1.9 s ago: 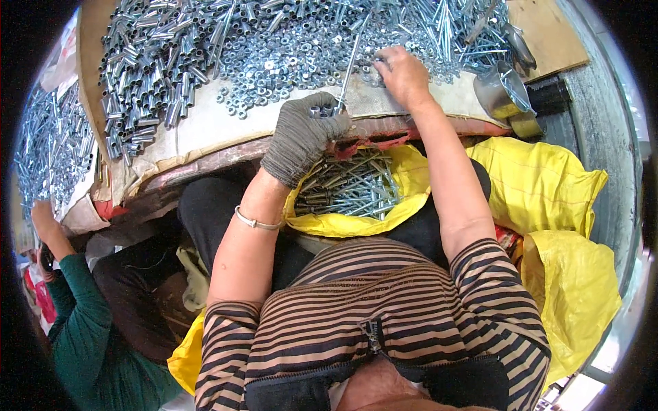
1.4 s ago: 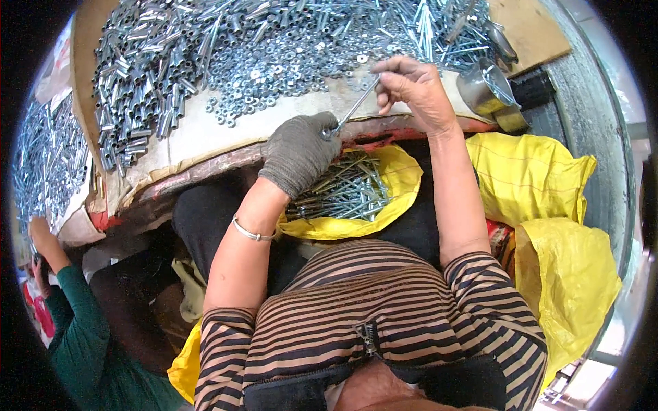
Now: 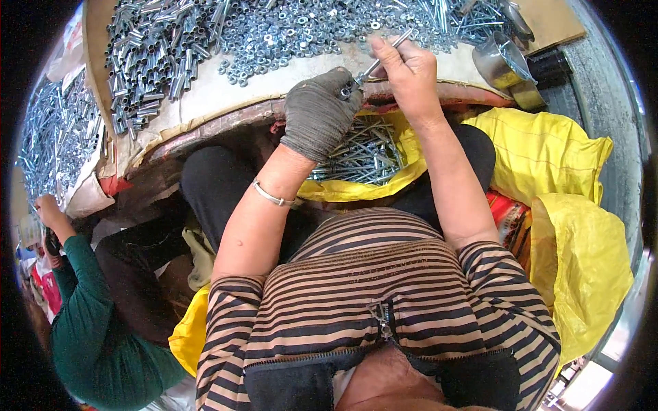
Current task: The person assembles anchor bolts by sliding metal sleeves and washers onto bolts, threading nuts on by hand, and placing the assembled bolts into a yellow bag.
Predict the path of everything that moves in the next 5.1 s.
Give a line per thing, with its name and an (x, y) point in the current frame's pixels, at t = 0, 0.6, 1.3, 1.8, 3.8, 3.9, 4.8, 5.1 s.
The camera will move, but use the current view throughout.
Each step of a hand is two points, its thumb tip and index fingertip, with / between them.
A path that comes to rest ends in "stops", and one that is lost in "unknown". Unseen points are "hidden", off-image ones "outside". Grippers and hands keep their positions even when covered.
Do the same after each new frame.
long steel anchor bolt: (382, 58) (404, 94) hidden hidden hidden hidden hidden hidden
long steel anchor bolt: hidden hidden hidden hidden (318, 77) (332, 81) (341, 54) (340, 52)
handful of metal sleeves: (347, 92) (367, 118) (330, 79) (330, 89) (335, 115) (346, 120) (338, 87) (332, 85)
left hand: (360, 92)/(347, 87) (387, 117)/(382, 107) (355, 85)/(359, 83) (335, 65)/(337, 72) (359, 89)/(361, 95) (358, 89)/(360, 99) (370, 93)/(364, 105) (367, 94)/(365, 99)
right hand: (370, 43)/(372, 58) (395, 91)/(397, 108) outside/(410, 1) (440, 17)/(442, 14) (324, 73)/(327, 52) (363, 50)/(354, 45) (387, 40)/(392, 36) (381, 46)/(391, 38)

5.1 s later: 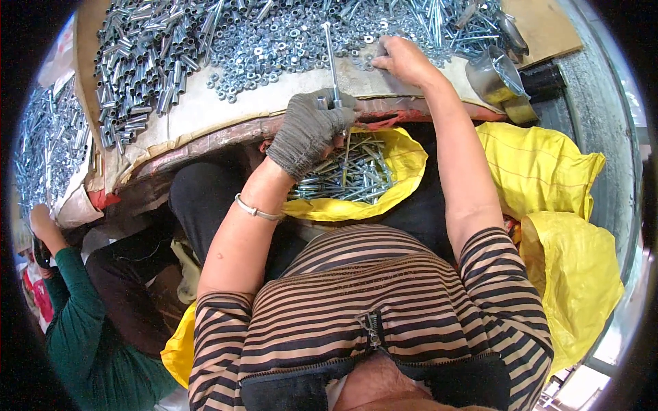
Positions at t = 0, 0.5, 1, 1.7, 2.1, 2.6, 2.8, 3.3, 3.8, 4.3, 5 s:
long steel anchor bolt: (333, 70) (363, 95) (356, 90) (356, 83) (373, 96) (376, 90) (369, 76) (341, 47) (385, 83) (420, 146) (333, 147)
handful of metal sleeves: (324, 104) (339, 125) (334, 122) (336, 114) (342, 126) (338, 118) (330, 111) (307, 94) (349, 123) (356, 141) (308, 116)
small steel nut: hidden (387, 67) (380, 65) (377, 49) (393, 68) (360, 105) (350, 96) (327, 75) (359, 105) hidden hidden
left hand: (360, 115)/(357, 119) (336, 131)/(333, 123) (332, 121)/(328, 115) (339, 120)/(332, 119) (352, 136)/(350, 129) (348, 126)/(341, 116) (347, 116)/(336, 110) (326, 94)/(316, 92) (354, 122)/(346, 111) (385, 175)/(394, 159) (318, 93)/(322, 90)
right hand: (374, 61)/(385, 52) (394, 69)/(391, 67) (387, 56)/(372, 65) (380, 52)/(372, 44) (395, 71)/(396, 65) (373, 106)/(362, 98) (338, 83)/(326, 80) (389, 52)/(347, 56) (374, 63)/(367, 74) (408, 142)/(415, 154) (339, 159)/(347, 157)

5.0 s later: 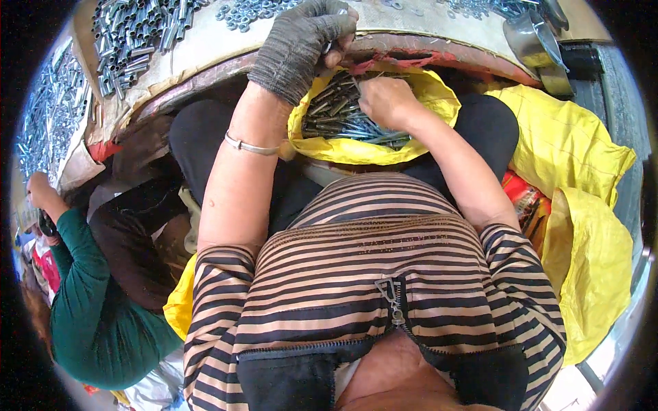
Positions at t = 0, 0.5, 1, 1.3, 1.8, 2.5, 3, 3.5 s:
handful of metal sleeves: (333, 43) (328, 33) (342, 52) (333, 34) (331, 31) (320, 24) (345, 18) (349, 19)
left hand: (347, 19)/(351, 18) outside/(338, 9) (350, 22)/(351, 30) (334, 1)/(340, 8) outside/(340, 14) outside outside/(353, 2) outside/(360, 9)
right hand: (363, 98)/(373, 98) (359, 115)/(363, 105) (380, 113)/(375, 95) outside outside (439, 4)/(440, 4) unknown

